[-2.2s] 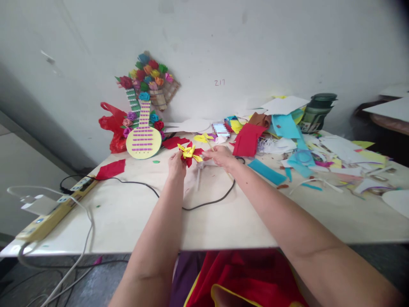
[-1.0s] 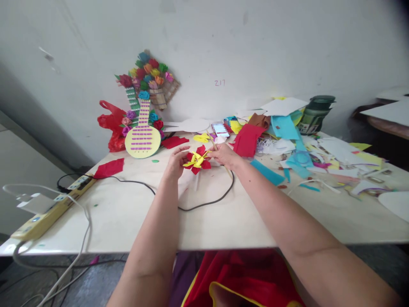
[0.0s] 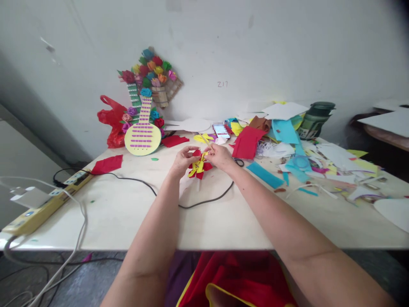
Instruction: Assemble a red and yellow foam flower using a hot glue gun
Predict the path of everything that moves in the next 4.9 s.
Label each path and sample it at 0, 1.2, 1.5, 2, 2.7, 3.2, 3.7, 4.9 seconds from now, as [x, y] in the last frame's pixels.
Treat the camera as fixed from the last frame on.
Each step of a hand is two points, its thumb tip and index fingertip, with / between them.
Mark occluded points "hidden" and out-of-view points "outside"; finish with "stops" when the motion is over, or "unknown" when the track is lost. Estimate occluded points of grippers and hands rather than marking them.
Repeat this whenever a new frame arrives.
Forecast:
left hand: [202, 158]/[199, 150] [202, 157]/[199, 151] [200, 157]/[198, 152] [200, 155]/[200, 156] [200, 157]/[199, 156] [202, 158]/[201, 154] [201, 157]/[200, 154] [200, 158]/[200, 159]

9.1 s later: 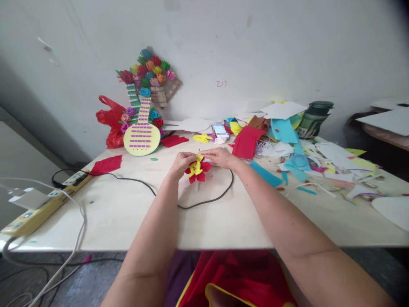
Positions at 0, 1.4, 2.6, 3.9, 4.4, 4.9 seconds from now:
red and yellow foam flower: [197, 168] [197, 167] [203, 155] [210, 144] [204, 151] [203, 155]
thin wooden stick: [210, 155] [210, 155] hidden hidden [215, 140] [214, 142]
left hand: [199, 158]/[201, 160] [198, 155]/[199, 157] [187, 142]/[199, 136] [184, 124]/[199, 118] [203, 142]/[205, 139] [201, 149]/[200, 144]
right hand: [203, 156]/[197, 155] [204, 156]/[196, 152] [207, 144]/[207, 150] [212, 132]/[211, 139] [208, 141]/[205, 144] [207, 142]/[207, 149]

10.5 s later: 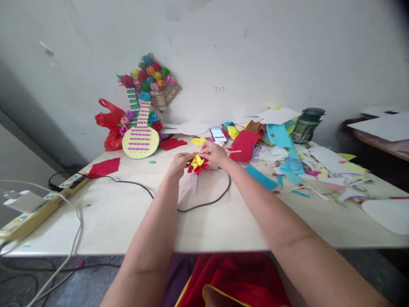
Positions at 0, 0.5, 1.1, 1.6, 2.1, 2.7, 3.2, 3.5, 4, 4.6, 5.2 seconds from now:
left hand: [197, 153]/[196, 159] [201, 156]/[200, 159] [192, 149]/[195, 148] [193, 156]/[195, 152] stops
right hand: [199, 155]/[197, 155] [201, 155]/[202, 160] [200, 152]/[198, 153] [200, 151]/[197, 152] [201, 152]/[198, 153] [200, 151]/[195, 147] [200, 150]/[196, 151] stops

